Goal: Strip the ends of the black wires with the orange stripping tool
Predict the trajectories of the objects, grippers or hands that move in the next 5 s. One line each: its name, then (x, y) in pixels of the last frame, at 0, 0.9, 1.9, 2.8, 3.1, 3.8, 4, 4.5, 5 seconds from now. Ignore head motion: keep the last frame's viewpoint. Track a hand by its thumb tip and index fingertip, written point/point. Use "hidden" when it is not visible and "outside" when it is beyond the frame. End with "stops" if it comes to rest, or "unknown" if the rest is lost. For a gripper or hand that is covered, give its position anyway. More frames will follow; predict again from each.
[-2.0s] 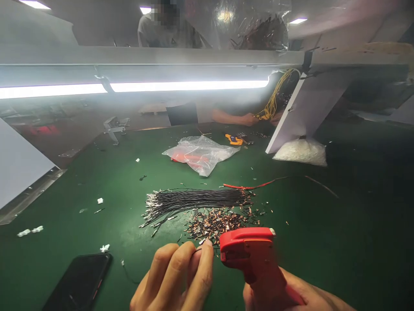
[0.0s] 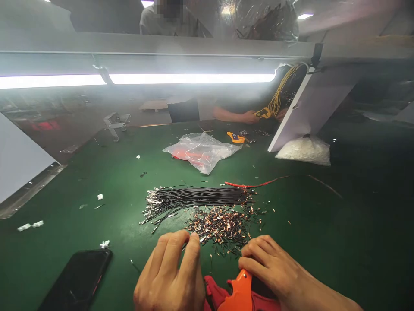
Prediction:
orange wire stripping tool: (239, 295) (239, 295) (239, 295) (239, 295) (240, 288) (273, 226) (257, 237) (261, 250) (251, 257)
single black wire: (138, 270) (187, 261) (187, 274) hidden hidden hidden hidden (196, 256) (220, 266)
left hand: (183, 244)/(197, 240) (233, 262)/(236, 261) (226, 261)/(235, 259) (198, 250)/(212, 242) (188, 248)/(204, 239) (203, 244)/(206, 231) (200, 245)/(205, 232) (206, 253)/(212, 242) (217, 265)/(225, 250)
right hand: outside/(243, 278) (250, 259)/(246, 267) (258, 233)/(249, 230) outside/(241, 263) outside/(237, 272) (297, 262)/(259, 245) outside/(243, 252) outside/(238, 263) outside/(234, 284)

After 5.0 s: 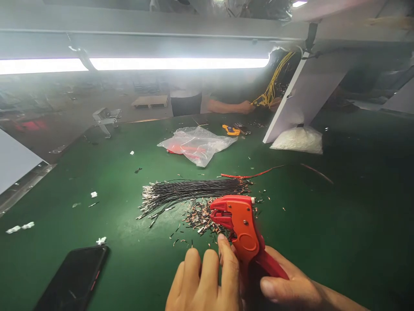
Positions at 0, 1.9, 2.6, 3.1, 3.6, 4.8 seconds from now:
orange wire stripping tool: (247, 242) (252, 224) (267, 218) (267, 229) (267, 227) (252, 242)
single black wire: (217, 253) (217, 242) (214, 231) (212, 223) (203, 227) (171, 226)
right hand: (271, 295)/(231, 269) (261, 251)/(244, 254) (276, 262)/(248, 243) (288, 282)/(247, 260) (285, 274)/(245, 257) outside/(243, 285)

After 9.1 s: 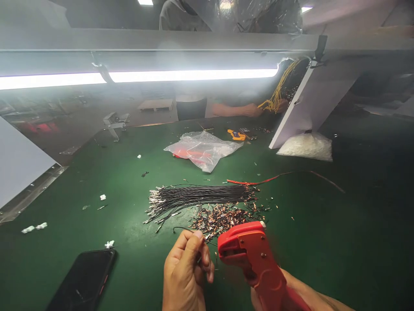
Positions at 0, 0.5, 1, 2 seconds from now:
orange wire stripping tool: hidden (271, 265) (261, 278) (260, 249)
single black wire: (189, 231) (195, 228) (184, 228) (191, 255)
left hand: (203, 226)/(199, 250) (214, 229)/(212, 241) (203, 223)/(210, 233) (238, 242)/(236, 242)

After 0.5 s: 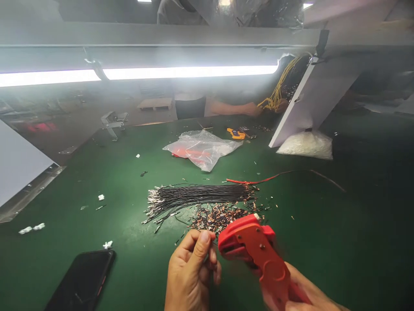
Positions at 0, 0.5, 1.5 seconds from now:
orange wire stripping tool: (270, 266) (260, 279) (260, 250)
single black wire: (193, 229) (182, 229) (189, 257)
left hand: (212, 230)/(211, 242) (201, 224)/(209, 233) (237, 243)/(235, 243)
right hand: outside outside (283, 305)/(245, 291)

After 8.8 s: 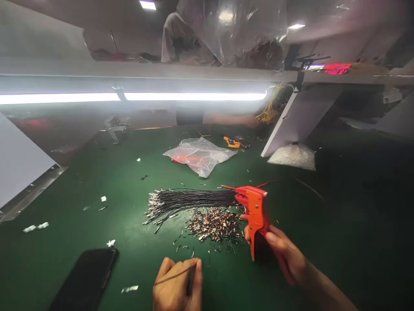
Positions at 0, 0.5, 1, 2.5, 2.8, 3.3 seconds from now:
orange wire stripping tool: (258, 222) (247, 236) (243, 236) (229, 236) (236, 241) (234, 246)
single black wire: (173, 276) (159, 262) (162, 248) (152, 213) (164, 251) (182, 285)
left hand: (197, 264)/(201, 268) (188, 264)/(191, 277) (192, 260)/(185, 245) (177, 205)/(178, 206) (193, 226)/(196, 225) (200, 243)/(203, 247)
right hand: (267, 229)/(247, 233) (256, 249)/(252, 230) (255, 252)/(255, 235) (242, 281)/(218, 242) (245, 292)/(222, 246) (244, 289)/(219, 252)

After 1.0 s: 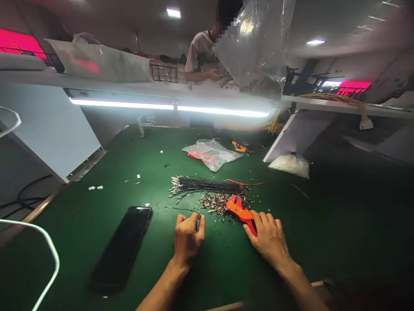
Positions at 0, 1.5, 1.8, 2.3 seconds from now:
orange wire stripping tool: (242, 213) (233, 205) (238, 206) (236, 208)
single black wire: (185, 210) (189, 179) (197, 198) (211, 208)
left hand: (205, 220)/(200, 211) (204, 177)/(203, 179) (212, 190)/(215, 189) (219, 194)/(221, 197)
right hand: (249, 224)/(251, 214) (239, 229)/(225, 208) stops

